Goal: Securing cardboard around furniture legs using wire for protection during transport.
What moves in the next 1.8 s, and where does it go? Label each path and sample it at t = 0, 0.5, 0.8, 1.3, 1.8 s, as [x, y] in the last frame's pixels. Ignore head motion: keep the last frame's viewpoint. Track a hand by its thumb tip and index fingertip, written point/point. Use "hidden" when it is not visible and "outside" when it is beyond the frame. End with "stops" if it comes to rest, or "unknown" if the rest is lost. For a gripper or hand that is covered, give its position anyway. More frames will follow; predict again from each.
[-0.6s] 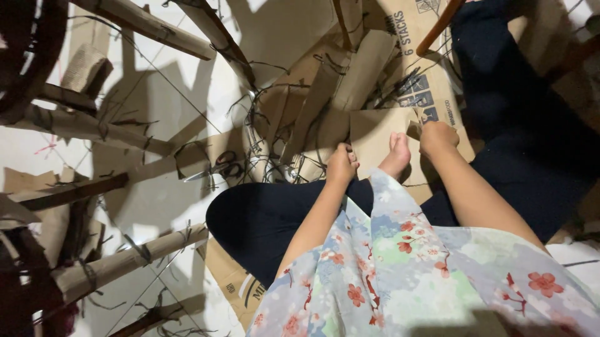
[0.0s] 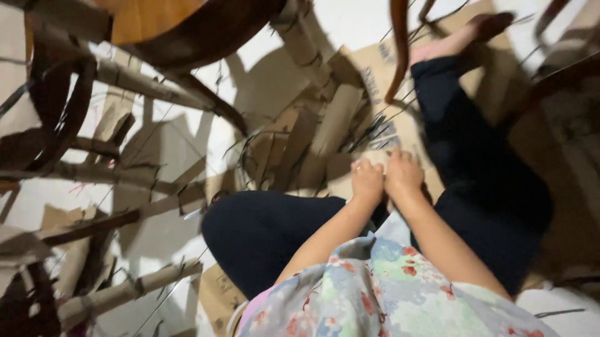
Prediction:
small flat brown cardboard sheet: [367, 172] [406, 162] [406, 167] [369, 165] [369, 165]
left hand: [379, 170]/[378, 167] [406, 182]/[398, 173] [380, 176]/[362, 156] [362, 213]/[357, 198] [387, 228]/[378, 209]
right hand: [391, 172]/[398, 152] [412, 195]/[413, 183] [383, 211]/[388, 196] [371, 223]/[378, 202] [443, 159]/[448, 146]

